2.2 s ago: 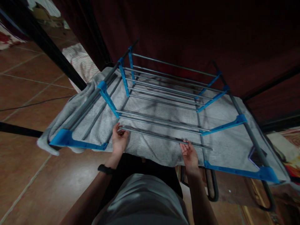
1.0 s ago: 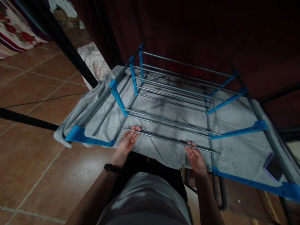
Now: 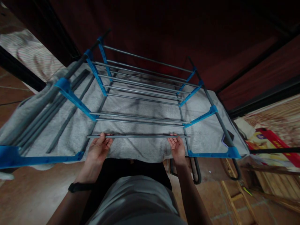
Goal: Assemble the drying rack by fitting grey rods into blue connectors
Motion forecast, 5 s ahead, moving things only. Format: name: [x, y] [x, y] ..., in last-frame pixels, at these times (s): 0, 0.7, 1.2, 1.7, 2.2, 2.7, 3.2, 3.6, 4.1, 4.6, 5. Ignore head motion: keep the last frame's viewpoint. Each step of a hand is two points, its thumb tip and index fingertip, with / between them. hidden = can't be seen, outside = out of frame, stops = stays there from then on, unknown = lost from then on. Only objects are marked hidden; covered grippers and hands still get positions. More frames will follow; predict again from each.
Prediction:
grey metal rod: [142, 136] [142, 136] [144, 137] [145, 137] [149, 138] stops
left hand: [105, 134]/[103, 137] [106, 132]/[106, 132] [108, 134]/[107, 134] [115, 135]/[113, 133] [123, 137]/[121, 138] [124, 138]/[125, 144] [125, 148]/[128, 146] [116, 149]/[116, 141] [110, 154]/[108, 144] [65, 165]/[71, 155] [67, 159]/[71, 148]
right hand: [178, 137]/[176, 136] [183, 138]/[184, 138] [182, 140]/[183, 140] [181, 139]/[181, 139] [172, 140]/[174, 139] stops

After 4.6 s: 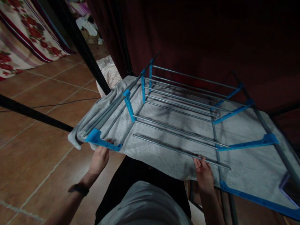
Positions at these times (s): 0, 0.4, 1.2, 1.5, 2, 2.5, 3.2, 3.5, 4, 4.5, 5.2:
grey metal rod: [176, 149] [176, 150] [176, 150] [175, 151] [172, 150] [171, 148] [170, 149] [169, 150] [168, 149] [168, 149] [168, 147]
left hand: [110, 151]/[114, 145] [112, 147]/[115, 139] [114, 141]/[116, 135] [115, 164]/[120, 160] [155, 149]/[163, 145] [153, 150]/[154, 146] [153, 151]/[153, 147] [153, 151]/[152, 147] [154, 149]/[154, 146] [157, 149]/[156, 148] [159, 146]/[162, 145]
right hand: [202, 159]/[204, 162] [202, 159]/[204, 162] [203, 161]/[203, 163] [203, 160]/[203, 163] [200, 159]/[201, 161] [212, 158]/[214, 158] [217, 158]/[218, 161] [217, 158]/[217, 161] [214, 157]/[214, 159] [200, 157]/[200, 156] [191, 155]/[192, 155]

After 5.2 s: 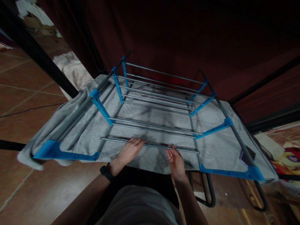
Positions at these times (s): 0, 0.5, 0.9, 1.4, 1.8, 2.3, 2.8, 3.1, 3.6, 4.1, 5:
grey metal rod: [151, 145] [151, 144] [155, 145] [158, 146] [157, 146] [155, 146] [152, 145] stops
left hand: [142, 146]/[145, 144] [142, 145]/[146, 142] [132, 143]/[134, 141] [130, 146]/[136, 142] [129, 146]/[136, 142] [132, 145]/[138, 142] [139, 147]/[145, 143] [137, 147]/[144, 143] [135, 144]/[140, 141] [137, 145]/[138, 141] [141, 146]/[144, 143]
right hand: [172, 149]/[174, 148] [167, 146]/[169, 146] [170, 147]/[172, 148] [171, 148]/[172, 148] [171, 148]/[172, 148] [171, 148]/[172, 147] [166, 148]/[167, 148] [171, 147]/[172, 146] [193, 147]/[193, 146] [195, 146]/[195, 147] [187, 146]/[187, 146]

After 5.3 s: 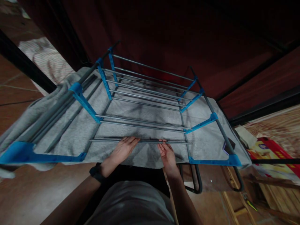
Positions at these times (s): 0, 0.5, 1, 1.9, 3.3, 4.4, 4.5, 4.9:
grey metal rod: [144, 141] [158, 140] [154, 138] [147, 139] [148, 141] [141, 135] [141, 135] [118, 103]
left hand: [134, 144]/[140, 141] [123, 142]/[127, 139] [113, 134]/[106, 130] [112, 133]/[112, 133] [129, 139]/[127, 137] [147, 138]/[146, 137] [147, 135]/[147, 135] [131, 116]/[132, 112]
right hand: [164, 143]/[166, 142] [174, 142]/[174, 143] [174, 140]/[175, 142] [167, 143]/[167, 142] [166, 143]/[166, 142] [164, 141]/[164, 142] [165, 141]/[163, 142] [158, 148]/[155, 145]

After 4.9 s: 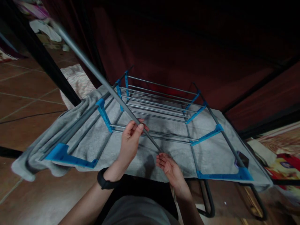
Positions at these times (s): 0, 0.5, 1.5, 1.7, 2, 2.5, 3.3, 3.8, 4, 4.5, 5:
grey metal rod: [131, 114] [168, 112] [152, 148] [153, 149] [152, 150] [152, 153] [154, 152] [154, 152] [153, 152] [151, 152] [154, 149]
left hand: [143, 125]/[144, 122] [166, 125]/[168, 117] [157, 151]/[160, 148] [150, 150]/[153, 148] [144, 151]/[146, 150] [141, 154]/[144, 153] [138, 154]/[144, 150] [133, 153]/[139, 148] [129, 153]/[134, 148] [125, 152]/[130, 147] [126, 151]/[128, 149]
right hand: [165, 157]/[162, 155] [171, 154]/[170, 152] [182, 150]/[182, 152] [183, 151]/[183, 154] [184, 152]/[183, 156] [182, 155]/[182, 155] [184, 154]/[184, 155] [183, 155]/[184, 155] [183, 156]/[184, 156] [190, 156]/[190, 155] [190, 150]/[190, 150]

